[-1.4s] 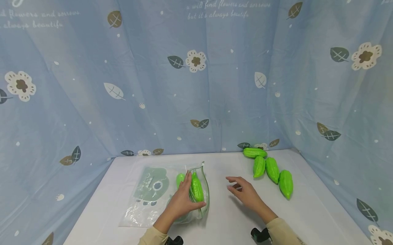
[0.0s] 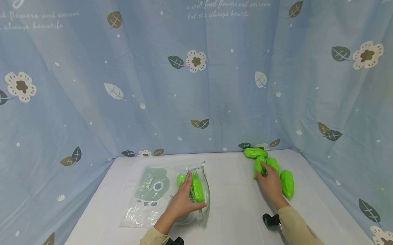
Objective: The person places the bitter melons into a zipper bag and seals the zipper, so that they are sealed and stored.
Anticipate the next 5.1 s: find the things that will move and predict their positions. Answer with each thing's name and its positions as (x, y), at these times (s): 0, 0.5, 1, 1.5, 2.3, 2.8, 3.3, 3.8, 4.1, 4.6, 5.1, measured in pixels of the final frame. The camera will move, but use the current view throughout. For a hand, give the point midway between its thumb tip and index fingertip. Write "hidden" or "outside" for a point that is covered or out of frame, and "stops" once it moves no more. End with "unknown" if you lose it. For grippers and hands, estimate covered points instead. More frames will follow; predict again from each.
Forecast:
green bitter melon: (260, 167) (259, 166) (252, 174) (246, 182) (236, 192) (236, 192) (234, 192) (225, 193) (220, 193) (213, 191) (208, 189)
right hand: (259, 168) (257, 166) (250, 174) (245, 182) (234, 193) (234, 192) (231, 192) (223, 193) (218, 193) (210, 192) (205, 190)

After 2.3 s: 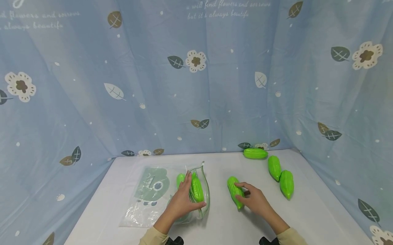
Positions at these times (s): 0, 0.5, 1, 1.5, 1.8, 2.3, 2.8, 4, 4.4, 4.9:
green bitter melon: (236, 192) (236, 192) (233, 192) (224, 192) (220, 193) (213, 191) (208, 188) (202, 189) (200, 189) (199, 189)
right hand: (234, 193) (234, 192) (231, 192) (223, 193) (218, 193) (210, 192) (205, 189) (201, 187) (198, 187) (198, 189)

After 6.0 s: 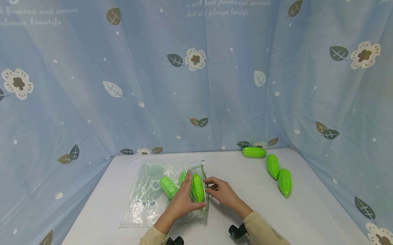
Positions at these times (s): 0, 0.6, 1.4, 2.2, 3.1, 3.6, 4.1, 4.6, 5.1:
green bitter melon: (285, 182) (285, 182) (285, 182) (285, 182) (284, 181) (282, 183) (273, 189) (258, 192) (247, 192)
right hand: (202, 187) (216, 188) (243, 187) (267, 184) (284, 181) (282, 184) (271, 190) (256, 194) (245, 195)

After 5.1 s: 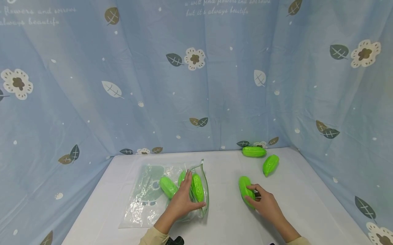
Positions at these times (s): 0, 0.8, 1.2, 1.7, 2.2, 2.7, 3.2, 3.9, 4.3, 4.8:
green bitter melon: (247, 191) (234, 191) (231, 191) (231, 191) (227, 190) (222, 190) (217, 189) (210, 188) stops
right hand: (245, 194) (231, 195) (228, 195) (229, 195) (226, 194) (221, 193) (215, 194) (208, 192) stops

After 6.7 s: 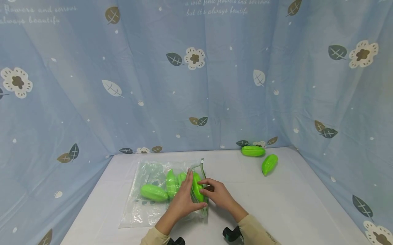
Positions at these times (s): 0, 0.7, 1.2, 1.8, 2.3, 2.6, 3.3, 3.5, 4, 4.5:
right hand: (196, 189) (195, 190) (196, 190) (203, 189) (214, 187) (221, 186) (238, 182) (242, 181) (253, 179) (264, 175)

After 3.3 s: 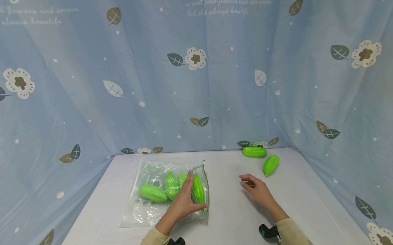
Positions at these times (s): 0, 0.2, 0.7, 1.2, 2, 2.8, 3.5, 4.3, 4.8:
green bitter melon: (271, 165) (271, 165) (271, 165) (271, 165) (271, 164) (266, 170) (253, 179) (237, 189) (231, 191)
right hand: (239, 182) (243, 181) (254, 180) (265, 175) (269, 165) (265, 170) (251, 180) (234, 190) (227, 194)

